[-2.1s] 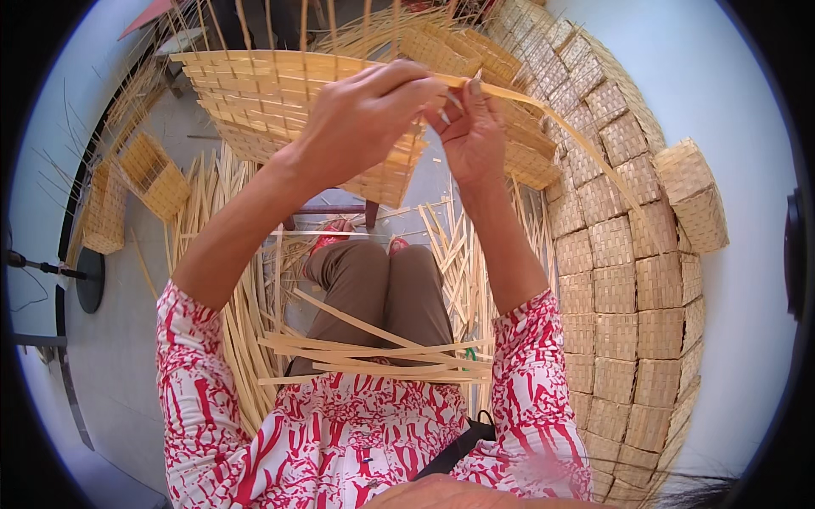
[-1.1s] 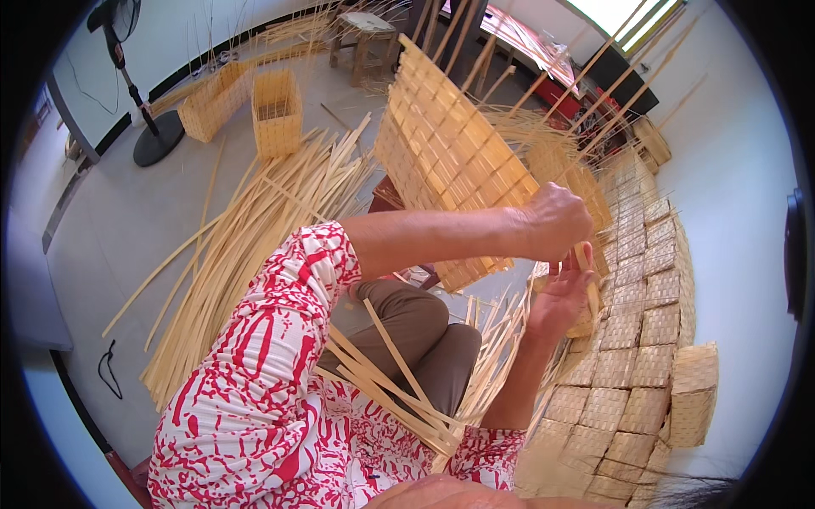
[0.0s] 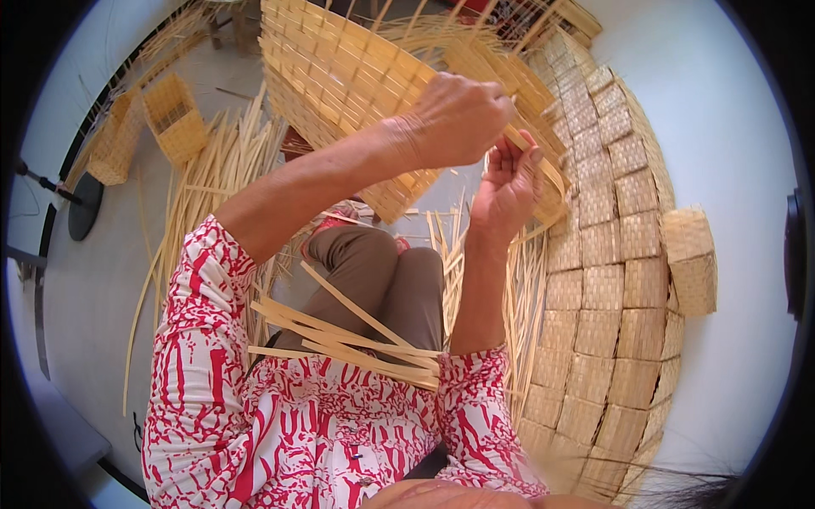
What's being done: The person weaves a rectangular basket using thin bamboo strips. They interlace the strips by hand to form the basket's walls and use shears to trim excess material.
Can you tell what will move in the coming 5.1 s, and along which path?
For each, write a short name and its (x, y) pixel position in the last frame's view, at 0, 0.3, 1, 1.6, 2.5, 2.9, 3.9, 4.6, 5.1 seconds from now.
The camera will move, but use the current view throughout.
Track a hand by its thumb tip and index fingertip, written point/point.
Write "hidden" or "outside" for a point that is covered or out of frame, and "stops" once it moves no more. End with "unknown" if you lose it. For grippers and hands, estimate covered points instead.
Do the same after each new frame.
unfinished woven bamboo basket: (350, 102) (354, 101) (364, 112) (338, 111) (334, 113) (336, 109) (357, 96) stops
left hand: (489, 125)/(483, 118) (485, 115)/(487, 110) (339, 130)/(340, 106) (235, 61)/(270, 46) (255, 62)/(267, 48) (259, 58)/(257, 50) (293, 41)/(301, 35) (275, 37)/(284, 27) (278, 37)/(279, 25)
right hand: (542, 153)/(521, 135) (561, 169)/(536, 141) (392, 151)/(377, 122) (307, 53)/(303, 34) (268, 47)/(265, 46) (262, 44)/(258, 45) (271, 68)/(301, 13) (298, 65)/(312, 20) (303, 65)/(315, 25)

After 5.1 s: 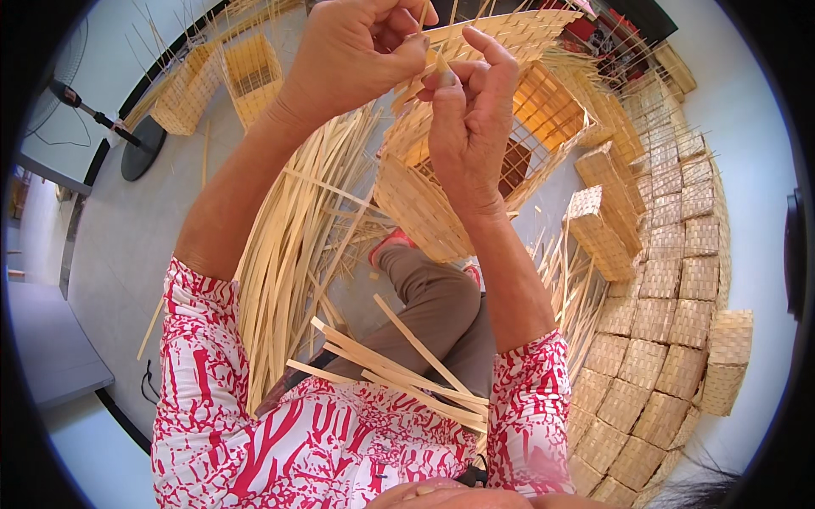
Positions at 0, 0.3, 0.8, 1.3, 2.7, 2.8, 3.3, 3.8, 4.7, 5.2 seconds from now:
unfinished woven bamboo basket: (503, 140) (503, 138) (486, 140) (475, 134) (489, 115) (496, 111) (479, 116) (481, 122) (469, 117) (451, 117)
left hand: (424, 40)/(428, 26) (423, 53)/(418, 35) (425, 81)/(422, 62) (414, 131)/(399, 81) (370, 109)/(398, 98) (404, 98)/(436, 82) (622, 97)/(627, 82) (628, 110)/(625, 106) (610, 148)/(654, 113) (614, 142)/(644, 104)
right hand: (446, 82)/(467, 39) (414, 111)/(460, 54) (455, 222)/(458, 199) (529, 223)/(531, 216) (559, 200)/(561, 185) (558, 201)/(559, 188) (626, 121)/(605, 106) (642, 133)/(610, 110) (640, 137)/(614, 126) (632, 126)/(610, 124)

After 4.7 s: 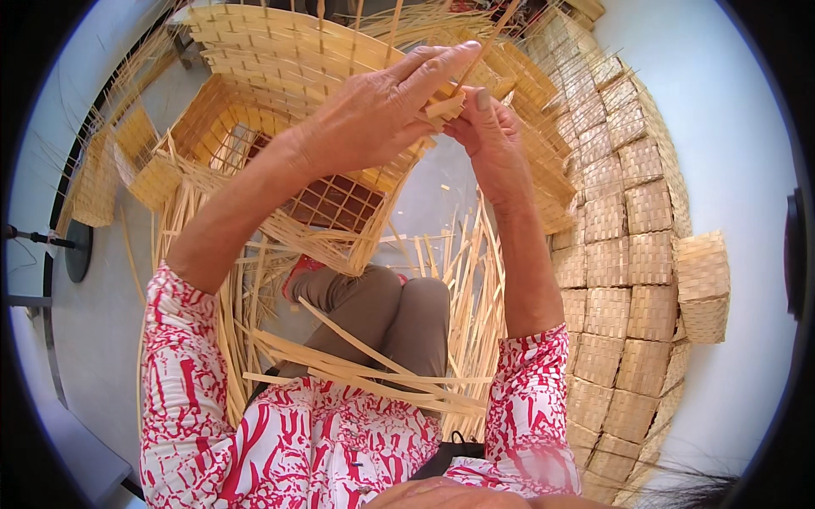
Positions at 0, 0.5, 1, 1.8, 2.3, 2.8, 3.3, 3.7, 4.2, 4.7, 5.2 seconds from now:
unfinished woven bamboo basket: (299, 140) (286, 146) (280, 147) (383, 103) (359, 123) (349, 131) stops
shears with yellow and green handles: hidden hidden hidden hidden (445, 382) (445, 382) (445, 382) (427, 377) (423, 371) (455, 371) (500, 315)
left hand: (437, 117)/(474, 55) (439, 109)/(450, 50) (411, 118)/(438, 64) (375, 208)/(399, 185) (238, 131)/(243, 113) (305, 287)/(313, 277) (435, 494)/(447, 480) (406, 497)/(414, 492) (397, 498)/(391, 493) (394, 500)/(411, 502) (423, 467)/(456, 456)
right hand: (470, 89)/(440, 89) (454, 81)/(429, 90) (435, 85)/(434, 97) (507, 116)/(503, 125) (389, 196)/(402, 158) (506, 334)/(506, 331) (450, 396)/(446, 397) (424, 397)/(426, 387) (421, 385)/(424, 386) (448, 378)/(450, 379) (485, 314)/(492, 304)

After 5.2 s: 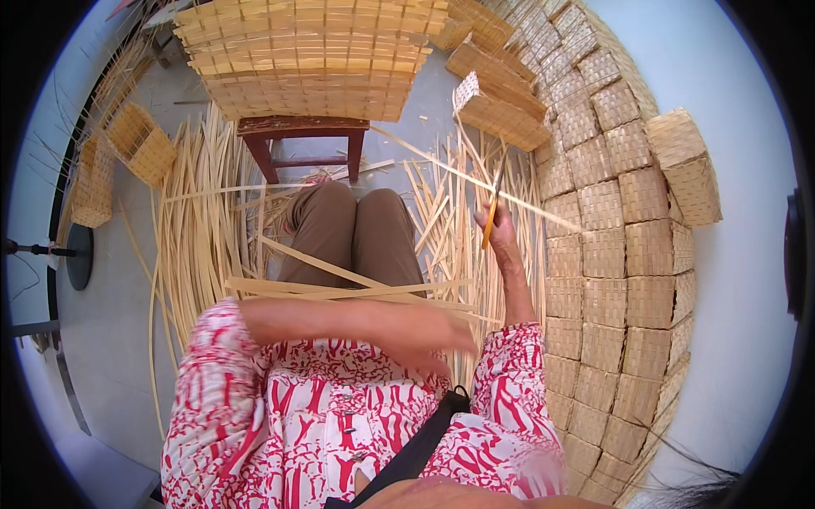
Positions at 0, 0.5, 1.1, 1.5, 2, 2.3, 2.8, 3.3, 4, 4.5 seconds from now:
shears with yellow and green handles: (492, 214) (458, 168) (418, 116) (418, 122) (414, 120) (413, 126) (418, 117) stops
left hand: (443, 373)/(477, 355) (326, 4)/outside outside outside outside outside outside stops
right hand: (478, 218)/(483, 211) (440, 180)/(458, 167) (394, 127)/(422, 109) (395, 132)/(420, 118) (395, 123)/(413, 128) (394, 130)/(411, 139) (400, 118)/(415, 127) (397, 122)/(417, 136) stops

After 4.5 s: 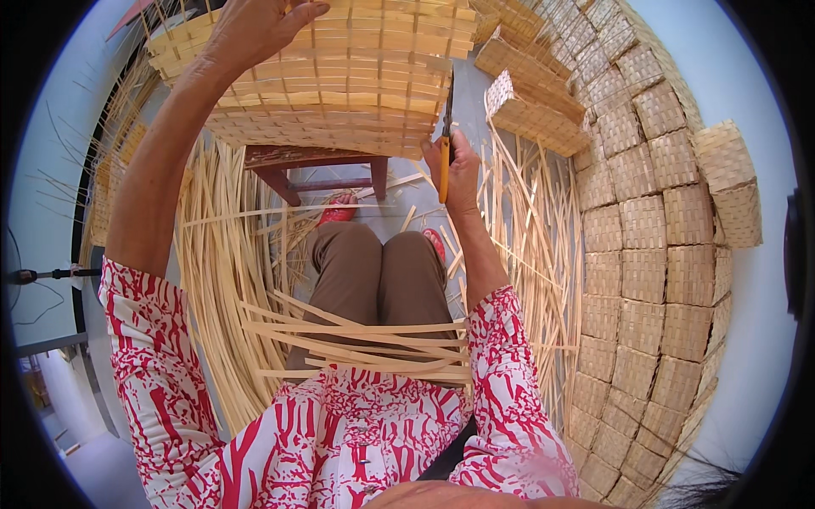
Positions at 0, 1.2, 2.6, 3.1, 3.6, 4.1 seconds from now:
shears with yellow and green handles: (447, 136) (450, 140) (453, 141) (450, 131) (454, 121) (459, 110)
right hand: (422, 140)/(446, 153) (422, 149)/(437, 157) (431, 149)/(444, 160) (417, 137)/(445, 140) (426, 125)/(443, 140) (426, 116)/(453, 129)

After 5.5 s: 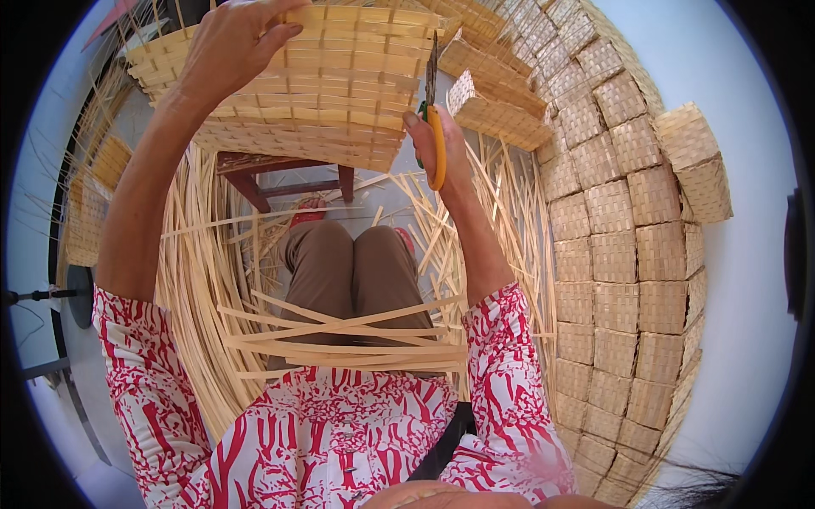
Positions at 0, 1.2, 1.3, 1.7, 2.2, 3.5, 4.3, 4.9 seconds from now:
unfinished woven bamboo basket: (299, 87) (300, 83) (306, 79) (313, 85) (266, 85) (293, 76) (282, 89) (277, 79)
shears with yellow and green handles: (430, 112) (477, 306) hidden hidden hidden (442, 331) (442, 331) hidden
left hand: (295, 24)/(306, 0) (159, 97)/(163, 97) (175, 80)/(181, 76) (186, 107)/(192, 102) (178, 116)/(184, 124) (176, 122)/(173, 116) (185, 135)/(155, 108) (200, 147)/(172, 122)
right hand: (404, 117)/(418, 131) (458, 323)/(468, 317) (455, 332)/(463, 328) (508, 190)/(502, 178) (315, 25)/outside (430, 31)/outside (447, 9)/(437, 10) (451, 14)/(453, 4)

